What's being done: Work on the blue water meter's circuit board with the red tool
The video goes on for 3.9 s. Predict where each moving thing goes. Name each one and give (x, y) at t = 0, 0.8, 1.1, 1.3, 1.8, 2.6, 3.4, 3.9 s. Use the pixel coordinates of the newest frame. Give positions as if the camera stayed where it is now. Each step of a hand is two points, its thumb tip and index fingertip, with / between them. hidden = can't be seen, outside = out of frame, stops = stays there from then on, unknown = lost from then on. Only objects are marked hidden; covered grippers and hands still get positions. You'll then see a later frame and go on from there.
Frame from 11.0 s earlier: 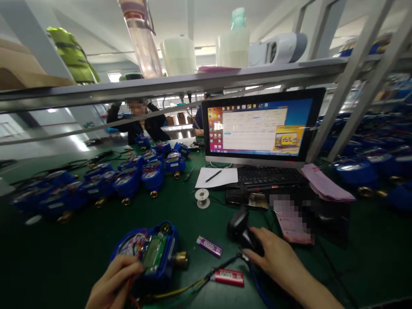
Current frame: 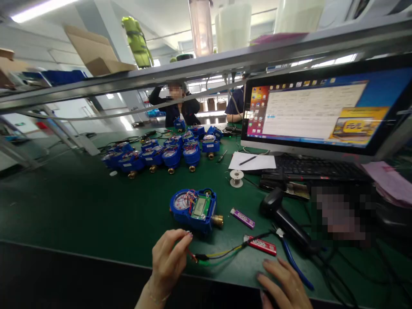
blue water meter with open circuit board: (194, 209) (194, 209) (197, 208) (196, 209) (196, 211) (197, 208) (213, 209) (213, 208)
red lighter: (261, 245) (254, 244) (256, 254) (258, 242) (190, 191) (204, 177) (227, 183) (244, 187)
left hand: (182, 240)/(192, 238) (176, 204)/(175, 205) (190, 198)/(189, 199) (188, 198)/(190, 201) (192, 207)/(184, 191) (196, 193)/(197, 191) (216, 196)/(217, 197) (217, 198)/(218, 194)
right hand: (273, 290)/(261, 283) (261, 252)/(257, 242) (276, 259)/(263, 256) (246, 235)/(259, 246) (187, 202)/(185, 203) (196, 185)/(203, 190) (217, 193)/(223, 195) (241, 171)/(235, 186)

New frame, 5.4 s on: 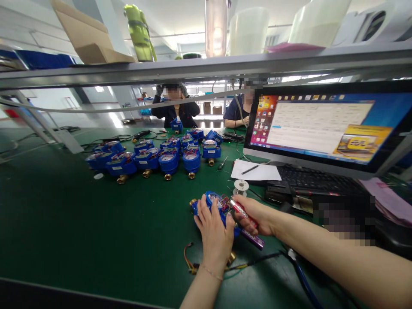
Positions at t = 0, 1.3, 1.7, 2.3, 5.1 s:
right hand: (233, 199)/(240, 215) (234, 202)/(239, 216) (235, 200)/(238, 216) (236, 202)/(237, 215) (238, 188)/(241, 211)

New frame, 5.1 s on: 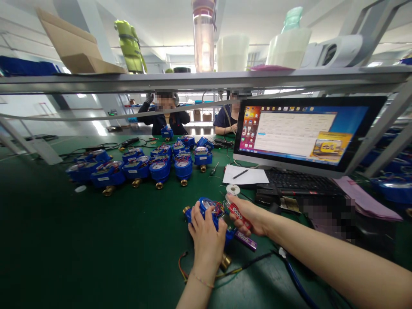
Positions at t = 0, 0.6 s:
red lighter: (239, 215) (234, 194)
left hand: (216, 218)/(212, 208) (216, 207)/(219, 211)
right hand: (230, 192)/(234, 214) (223, 205)/(226, 203)

